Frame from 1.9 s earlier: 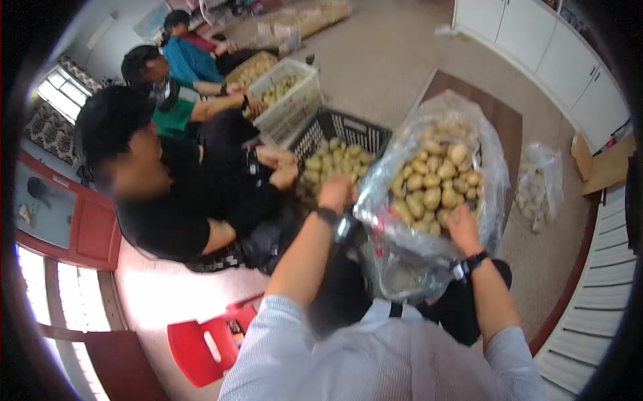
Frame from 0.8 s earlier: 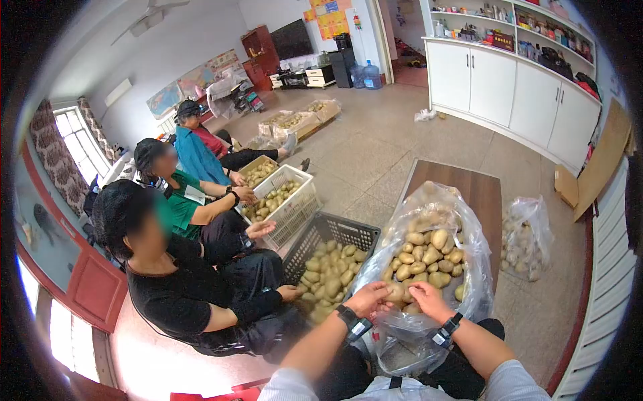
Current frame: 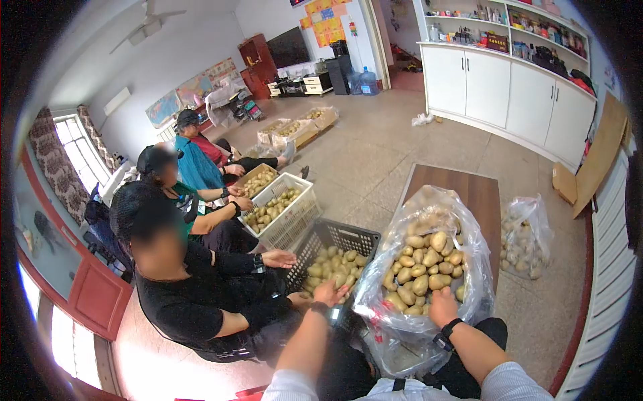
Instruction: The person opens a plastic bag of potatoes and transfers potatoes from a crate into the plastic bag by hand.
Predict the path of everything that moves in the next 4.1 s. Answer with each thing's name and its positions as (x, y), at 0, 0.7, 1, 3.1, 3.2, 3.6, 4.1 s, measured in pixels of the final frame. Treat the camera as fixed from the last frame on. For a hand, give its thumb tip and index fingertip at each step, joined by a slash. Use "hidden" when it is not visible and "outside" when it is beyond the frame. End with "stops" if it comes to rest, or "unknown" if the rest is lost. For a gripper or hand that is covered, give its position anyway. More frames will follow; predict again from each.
yellow potato: hidden hidden hidden (352, 280) (343, 283) (336, 283) hidden
left hand: (342, 282)/(337, 279) (330, 280)/(332, 279) (339, 277)/(339, 277) (347, 269)/(351, 269) (340, 274)/(340, 271) (333, 273)/(334, 272) (333, 286)/(329, 284)
right hand: (436, 300)/(437, 296) (440, 301)/(446, 293) (441, 303)/(447, 293) (426, 297)/(431, 284) (426, 302)/(431, 290) (431, 299)/(431, 288) (436, 294)/(439, 286)

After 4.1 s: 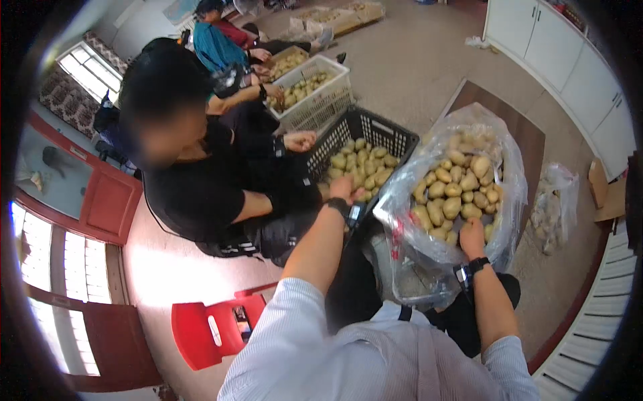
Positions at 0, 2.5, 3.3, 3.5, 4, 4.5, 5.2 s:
left hand: (359, 183)/(354, 179) (323, 283)/(324, 281) (335, 286)/(335, 288) (332, 292)/(332, 293) (330, 298)/(329, 299) (375, 293)/(377, 307) (428, 201)/(429, 221)
right hand: (465, 225)/(470, 216) (489, 219)/(492, 209) (477, 225)/(479, 219) (470, 227)/(473, 218) (464, 244)/(468, 234) (450, 258)/(452, 248) (302, 348)/(316, 345)

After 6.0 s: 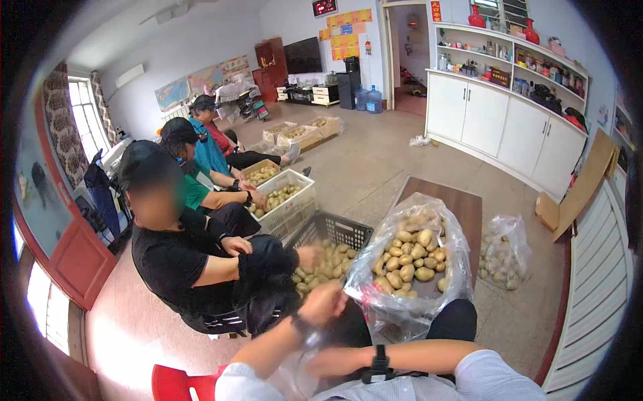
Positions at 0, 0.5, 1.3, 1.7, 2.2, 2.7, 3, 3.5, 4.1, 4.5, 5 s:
left hand: (341, 284)/(342, 292) (313, 371)/(313, 378) (313, 366)/(313, 368) (313, 367)/(313, 368) (313, 371)/(313, 370) (307, 385)/(310, 382) (312, 397)/outside (435, 258)/(444, 259) (364, 243)/(366, 245) (363, 250)/(365, 252) (367, 254)/(368, 256)
right hand: (314, 373)/(311, 372) (383, 333)/(376, 331) (411, 329)/(405, 329) (479, 353)/(480, 353) (447, 400)/outside (444, 400)/outside outside (430, 307)/(416, 306) (418, 259)/(422, 253) (413, 277)/(416, 264) (408, 277)/(411, 260)

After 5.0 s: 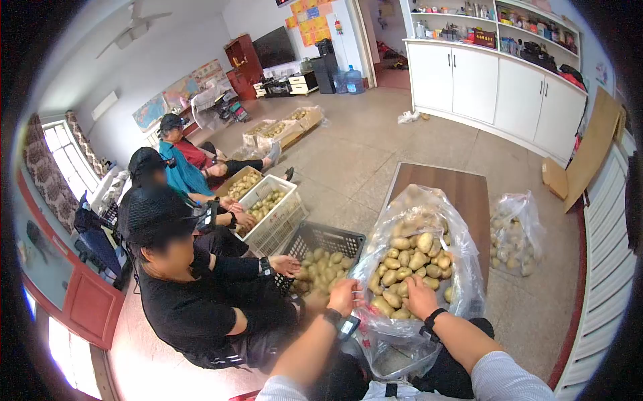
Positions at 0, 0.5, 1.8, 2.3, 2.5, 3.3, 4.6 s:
large oval potato: (405, 289) (409, 290) (396, 293) (356, 284) (338, 281) hidden hidden
yellow potato: hidden hidden hidden (391, 298) (391, 298) (391, 298) (345, 279)
left hand: (355, 279)/(357, 280) (363, 279)/(365, 279) (382, 284)/(381, 285) (355, 274)/(358, 275) (333, 273)/(336, 274) (330, 281)/(330, 279) (343, 278)/(345, 277)
right hand: (407, 297)/(409, 278) (408, 298)/(409, 280) (406, 279)/(392, 288) (405, 296)/(406, 292) (400, 302)/(401, 290) (394, 298)/(401, 292) (399, 316)/(400, 307)

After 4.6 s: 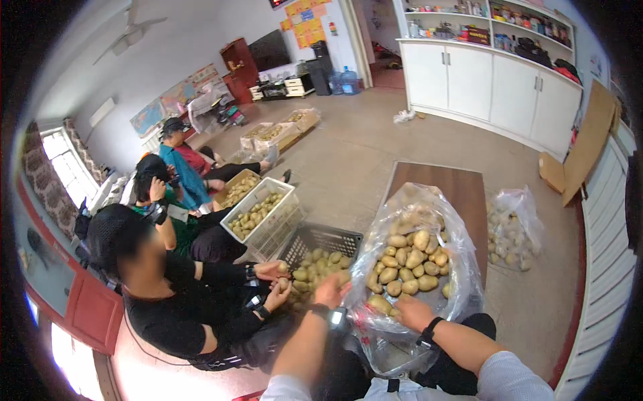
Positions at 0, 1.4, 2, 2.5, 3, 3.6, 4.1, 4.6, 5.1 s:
small yellow potato: hidden (389, 299) (365, 293) hidden hidden hidden hidden hidden hidden
yellow potato: hidden hidden (405, 301) (405, 301) (405, 301) (404, 301) (389, 297) (386, 302) (350, 283)
left hand: (341, 277)/(343, 275) (379, 285)/(381, 288) (361, 275)/(365, 276) (331, 283)/(328, 279) (328, 281)/(323, 283) (327, 280)/(323, 279) (376, 284)/(377, 284) (389, 291)/(390, 295) (346, 272)/(351, 274)
right hand: (397, 313)/(398, 304) (391, 297)/(392, 293) (407, 299)/(408, 287) (406, 303)/(406, 300) (409, 303)/(408, 298) (402, 306)/(404, 294) (396, 291)/(393, 296) (395, 296)/(391, 300) (412, 308)/(414, 302)

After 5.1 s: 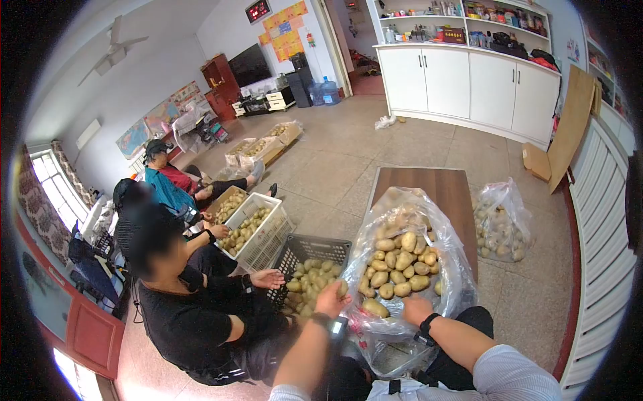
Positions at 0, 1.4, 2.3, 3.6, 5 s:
long yellow potato: (375, 308) (375, 308) hidden (369, 309) (356, 289)
small yellow potato: (387, 291) (393, 296) (376, 305) hidden hidden
left hand: (337, 279)/(342, 280) (326, 289)/(324, 285) (374, 292)/(379, 295) (334, 285)/(336, 285) (351, 280)/(355, 281)
right hand: (405, 308)/(407, 302) (391, 300)/(396, 296) (386, 300)/(388, 307) (369, 316)/(376, 298) (391, 303)/(395, 306)

